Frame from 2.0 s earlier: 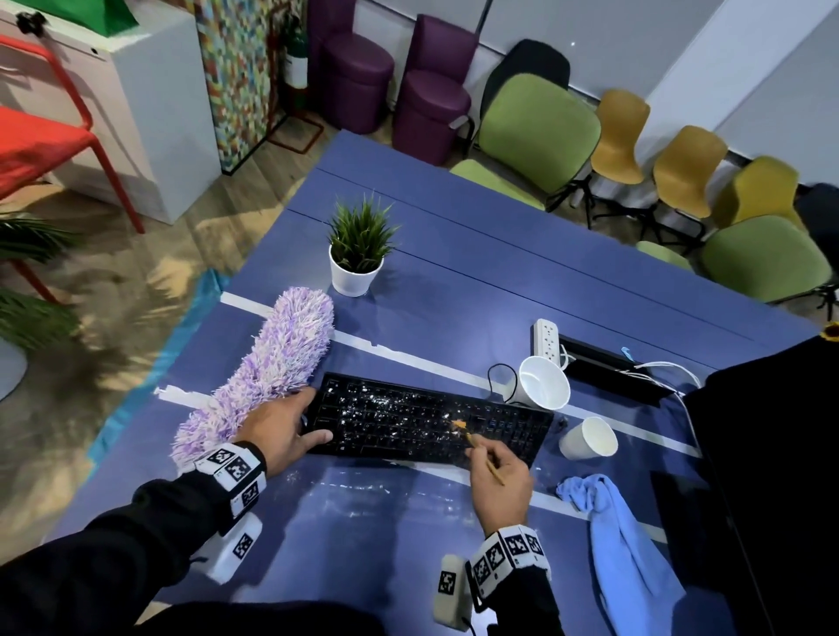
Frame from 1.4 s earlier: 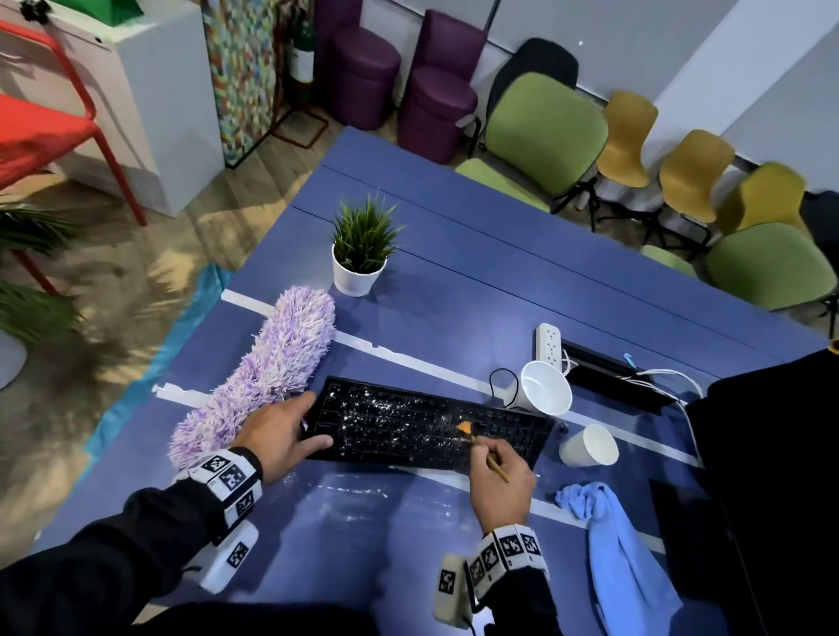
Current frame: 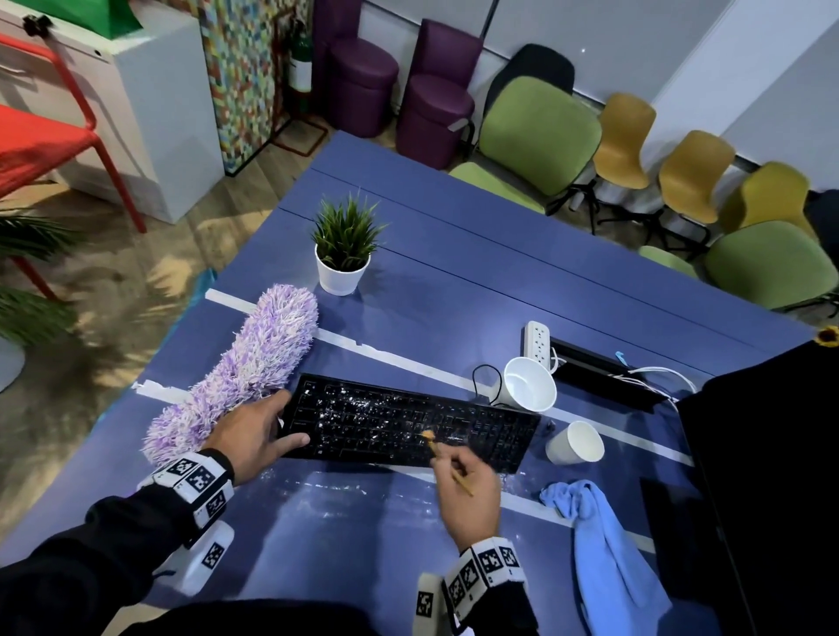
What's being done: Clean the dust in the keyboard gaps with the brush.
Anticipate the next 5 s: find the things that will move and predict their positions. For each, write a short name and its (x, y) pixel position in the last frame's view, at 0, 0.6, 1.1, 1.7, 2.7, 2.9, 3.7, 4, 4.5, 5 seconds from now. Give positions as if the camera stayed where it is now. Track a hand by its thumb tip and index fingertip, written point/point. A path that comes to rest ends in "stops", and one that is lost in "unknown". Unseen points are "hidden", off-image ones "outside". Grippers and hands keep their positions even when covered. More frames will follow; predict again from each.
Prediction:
small wooden-handled brush: (448, 464) (481, 466) (491, 461) (502, 444) (499, 444) (483, 472) (463, 461) (451, 460) (457, 465) (498, 463)
right hand: (441, 456)/(432, 447) (478, 462)/(468, 451) (486, 457)/(475, 448) (498, 440)/(486, 432) (499, 434)/(484, 444) (485, 458)/(471, 469) (459, 452)/(445, 453) (445, 448)/(432, 452) (457, 456)/(443, 455) (496, 454)/(485, 450)

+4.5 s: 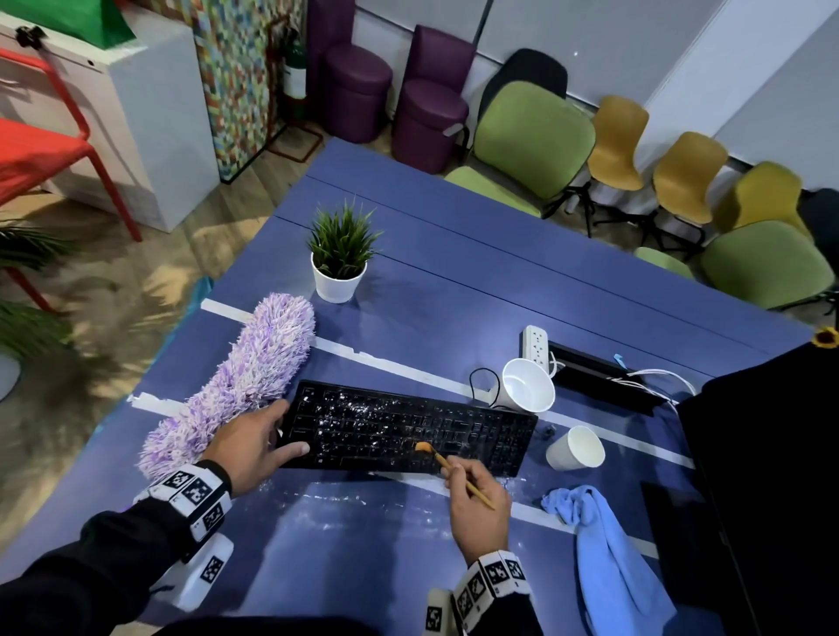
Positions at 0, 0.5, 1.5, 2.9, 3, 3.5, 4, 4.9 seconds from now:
black keyboard: (406, 430) (405, 430) (407, 431) (404, 431) (403, 432) (395, 437) (384, 437) (391, 448)
small wooden-handled brush: (456, 475) (498, 472) (444, 469) (497, 480) (498, 483) (454, 488) (426, 485) (372, 495)
left hand: (308, 447)/(295, 423) (306, 446)/(293, 420) (309, 449)/(293, 426) (305, 449)/(295, 420) (301, 449)/(290, 418) (278, 452)/(279, 425) (271, 452)/(283, 426) (266, 473)/(284, 452)
right hand: (456, 465)/(442, 464) (495, 462)/(484, 458) (441, 462)/(429, 461) (496, 471)/(486, 468) (495, 475)/(484, 475) (451, 476)/(439, 478) (424, 477)/(413, 475) (363, 485)/(350, 482)

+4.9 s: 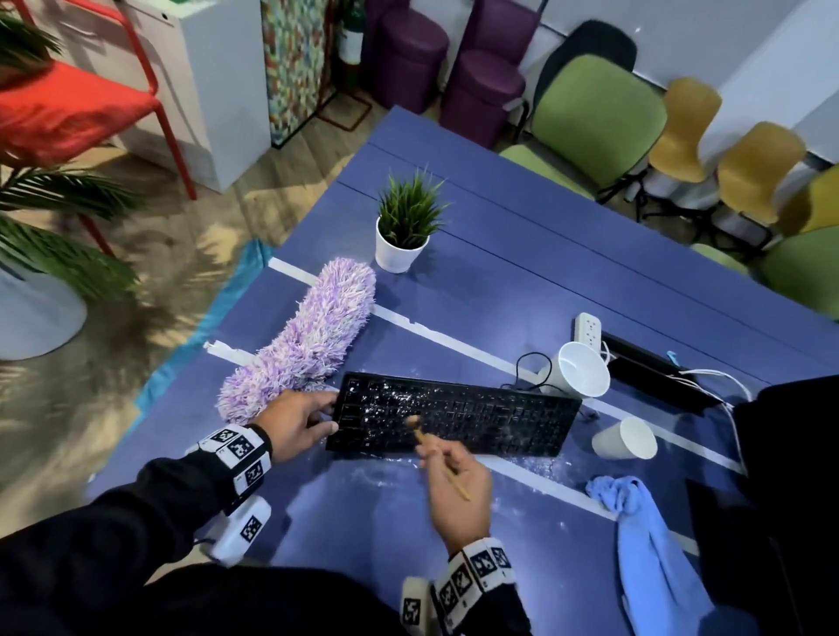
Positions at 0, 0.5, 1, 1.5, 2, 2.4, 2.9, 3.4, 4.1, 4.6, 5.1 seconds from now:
black keyboard: (454, 417) (452, 419) (453, 409) (449, 409) (456, 406) (452, 406) (449, 402) (448, 398) (441, 390) stops
small wooden-handled brush: (439, 458) (408, 449) (390, 451) (449, 452) (461, 451) (398, 450) (381, 452) (457, 448) (478, 449) (511, 446) (526, 438)
left hand: (335, 426)/(352, 409) (337, 428)/(353, 415) (338, 417)/(348, 403) (339, 412)/(344, 401) (340, 408)/(356, 386) (338, 411)/(350, 385) (339, 404)/(352, 381) (338, 399)/(352, 377) (333, 389)/(343, 369) stops
right hand: (430, 447)/(418, 443) (403, 440)/(389, 435) (382, 444)/(370, 442) (447, 443)/(433, 437) (459, 437)/(447, 430) (393, 438)/(380, 435) (374, 442)/(361, 437) (459, 440)/(445, 435) (479, 439)/(468, 435) (511, 433)/(500, 436) (525, 427)/(513, 433)

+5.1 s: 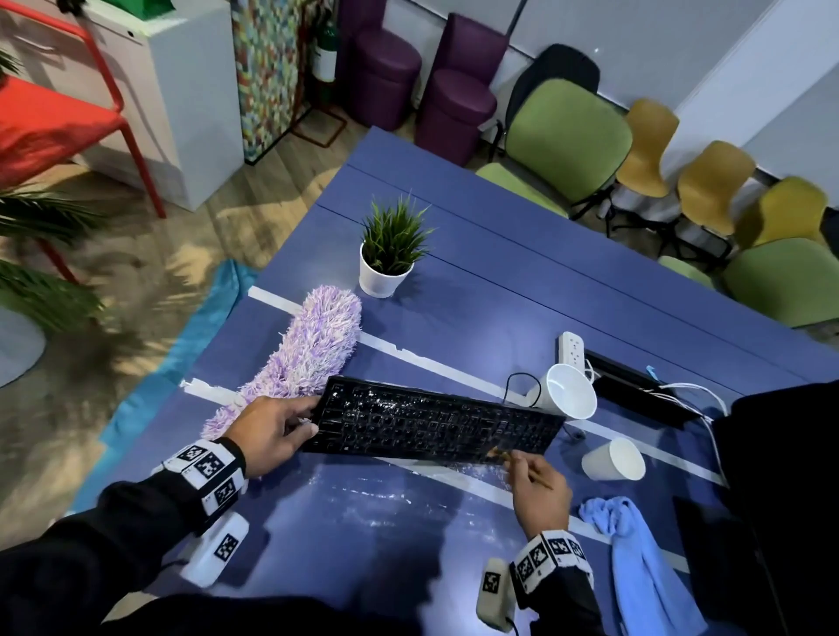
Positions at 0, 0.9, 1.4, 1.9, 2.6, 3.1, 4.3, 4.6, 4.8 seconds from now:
small wooden-handled brush: (520, 468) (527, 465) (530, 437) (508, 432) (472, 431) (457, 432) (409, 415) (388, 417) (366, 420)
right hand: (519, 457)/(507, 463) (525, 451)/(514, 453) (524, 422)/(515, 423) (503, 420)/(493, 420) (468, 415)/(457, 411) (448, 421)/(437, 415) (402, 406)/(386, 402) (382, 407)/(366, 402) (362, 411)/(346, 405)

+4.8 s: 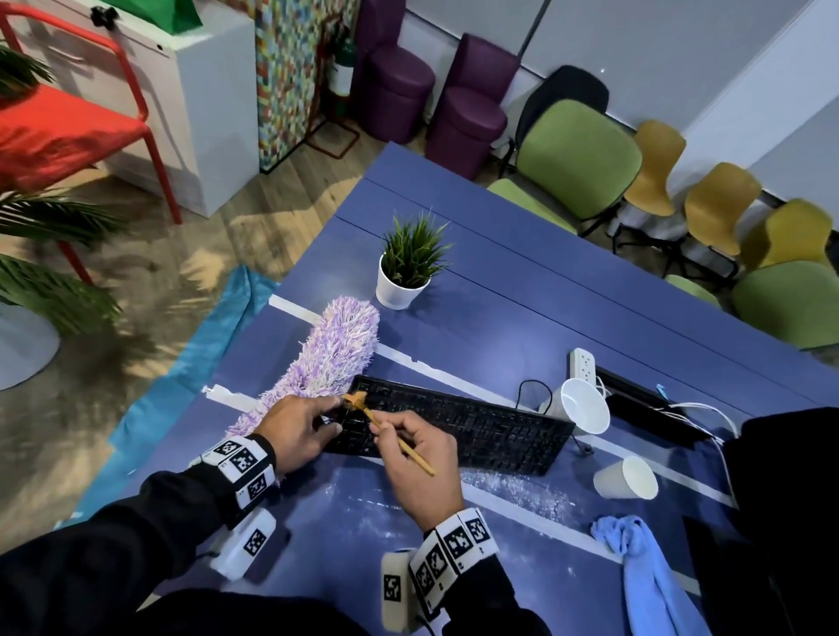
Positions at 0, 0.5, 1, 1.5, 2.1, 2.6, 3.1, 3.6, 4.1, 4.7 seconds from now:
small wooden-handled brush: (392, 433) (381, 452) (407, 450) (442, 450) (427, 449) (387, 458) (417, 454) (417, 456) (430, 458) (451, 456)
left hand: (340, 425)/(348, 412) (335, 429)/(336, 424) (334, 426)/(339, 413) (333, 426)/(341, 405) (335, 426)/(340, 403) (332, 427)/(335, 414) (333, 427)/(333, 413) (334, 425)/(337, 402) (330, 429)/(333, 411) (332, 426)/(335, 399)
right hand: (388, 424)/(373, 417) (378, 441)/(364, 434) (402, 440)/(390, 435) (437, 438)/(426, 433) (424, 439)/(410, 432) (387, 445)/(372, 442) (419, 442)/(403, 438) (415, 437)/(400, 438) (424, 444)/(410, 445) (448, 443)/(434, 447)

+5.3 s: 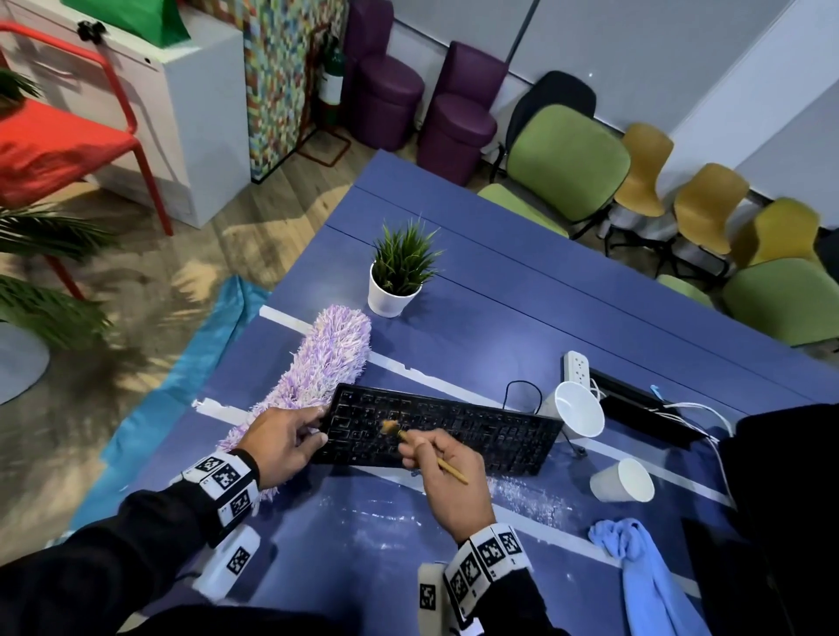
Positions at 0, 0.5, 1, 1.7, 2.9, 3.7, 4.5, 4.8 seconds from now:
small wooden-handled brush: (426, 452) (407, 453) (388, 444) (428, 443) (421, 452) (402, 463) (443, 468) (455, 459)
right hand: (422, 439)/(407, 436) (402, 442)/(385, 437) (382, 431)/(367, 420) (429, 430)/(413, 424) (419, 436)/(404, 434) (399, 451)/(384, 447) (440, 452)/(427, 450) (453, 442)/(439, 440)

